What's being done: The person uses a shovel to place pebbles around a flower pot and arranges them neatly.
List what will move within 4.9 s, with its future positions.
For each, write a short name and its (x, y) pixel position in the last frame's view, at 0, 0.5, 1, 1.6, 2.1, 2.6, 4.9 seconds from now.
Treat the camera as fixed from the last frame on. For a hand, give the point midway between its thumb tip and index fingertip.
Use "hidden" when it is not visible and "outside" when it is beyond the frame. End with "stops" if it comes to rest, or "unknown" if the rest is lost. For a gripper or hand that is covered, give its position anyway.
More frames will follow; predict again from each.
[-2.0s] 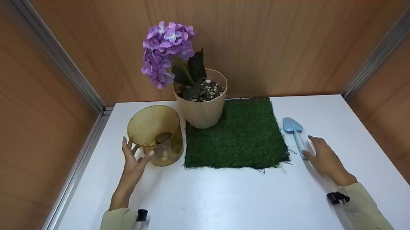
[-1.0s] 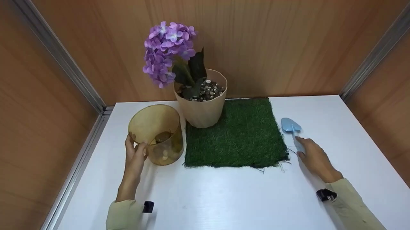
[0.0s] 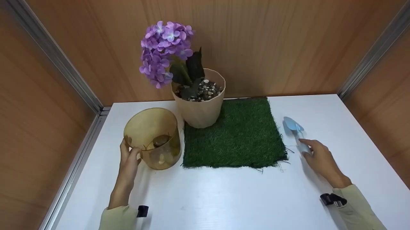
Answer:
translucent amber container: (152, 139) (152, 143) (152, 147) (153, 151) (154, 155) (155, 159) hidden
light blue shovel: (297, 132) (300, 130) (301, 130) (299, 128) (290, 133) (285, 136) (282, 159)
small white pebble: (161, 157) (159, 161) (159, 166) (158, 170) hidden hidden hidden
left hand: (130, 141) (127, 143) (127, 145) (127, 149) (128, 151) (129, 155) unknown
right hand: (299, 146) (302, 145) (303, 146) (302, 147) (296, 152) (292, 155) (292, 167)

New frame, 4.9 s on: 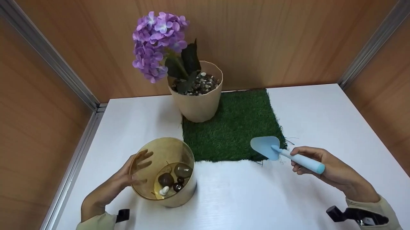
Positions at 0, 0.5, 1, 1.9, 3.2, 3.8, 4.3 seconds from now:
translucent amber container: hidden hidden (175, 175) (201, 174) (222, 173) stops
light blue shovel: (282, 152) (291, 155) (288, 156) (297, 147) (231, 169) (227, 178) (225, 180)
greenish-beige pebble: hidden hidden hidden (201, 198) (217, 196) hidden hidden
small white pebble: hidden hidden (175, 193) (195, 192) (209, 191) (206, 192) (206, 192)
right hand: (292, 160) (293, 153) (295, 151) (315, 140) (231, 165) (224, 178) (222, 181)

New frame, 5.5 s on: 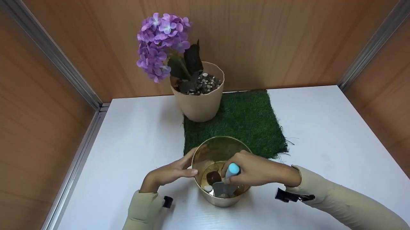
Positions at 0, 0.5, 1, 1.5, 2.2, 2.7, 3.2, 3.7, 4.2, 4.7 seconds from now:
light blue shovel: (227, 181) (227, 179) (227, 179) (226, 177) (232, 173) (236, 171) (238, 170) (240, 167) (246, 150) (253, 132)
greenish-beige pebble: hidden hidden (221, 194) (219, 194) (219, 191) (220, 190) (220, 188) (220, 185) (224, 165) (229, 144)
right hand: (221, 180) (222, 178) (221, 176) (222, 170) (234, 158) (242, 153) (246, 152) (249, 149) (257, 134) (266, 118)

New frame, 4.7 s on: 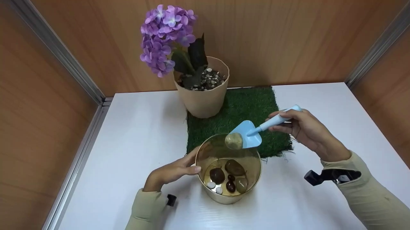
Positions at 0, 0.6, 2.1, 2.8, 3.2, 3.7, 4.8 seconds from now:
light blue shovel: (258, 130) (265, 113) (249, 115) (246, 114) (255, 111) (264, 110) (238, 157)
greenish-beige pebble: (234, 141) (241, 119) (231, 112) (227, 115) stops
right hand: (273, 116) (283, 103) (259, 110) (253, 111) (263, 109) (280, 106) (244, 152)

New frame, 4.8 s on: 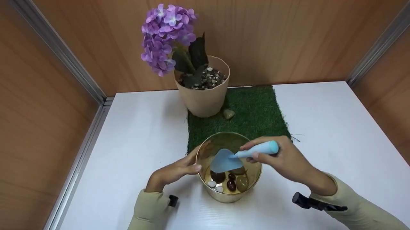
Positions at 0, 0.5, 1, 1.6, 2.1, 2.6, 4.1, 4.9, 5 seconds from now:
light blue shovel: (239, 155) (222, 169) (221, 172) (219, 178) (223, 176) (224, 175) (224, 172) stops
right hand: (245, 151) (218, 169) (216, 175) (214, 183) (218, 176) (218, 174) (217, 172) (219, 168) (220, 167)

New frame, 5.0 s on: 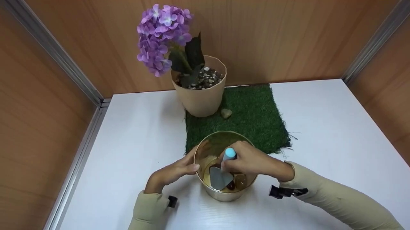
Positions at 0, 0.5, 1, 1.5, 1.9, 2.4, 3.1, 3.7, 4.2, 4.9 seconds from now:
light blue shovel: (224, 169) (223, 174) (226, 173) (236, 168) (240, 166) (242, 165) (247, 156) (263, 124) (265, 110) (251, 107)
small white pebble: hidden hidden (220, 190) (223, 189) (224, 188) (224, 187) (227, 178) (239, 137) (241, 114) (232, 104)
right hand: (218, 166) (217, 171) (221, 167) (236, 153) (244, 149) (248, 146) (255, 138) (277, 110) (279, 101) (260, 103)

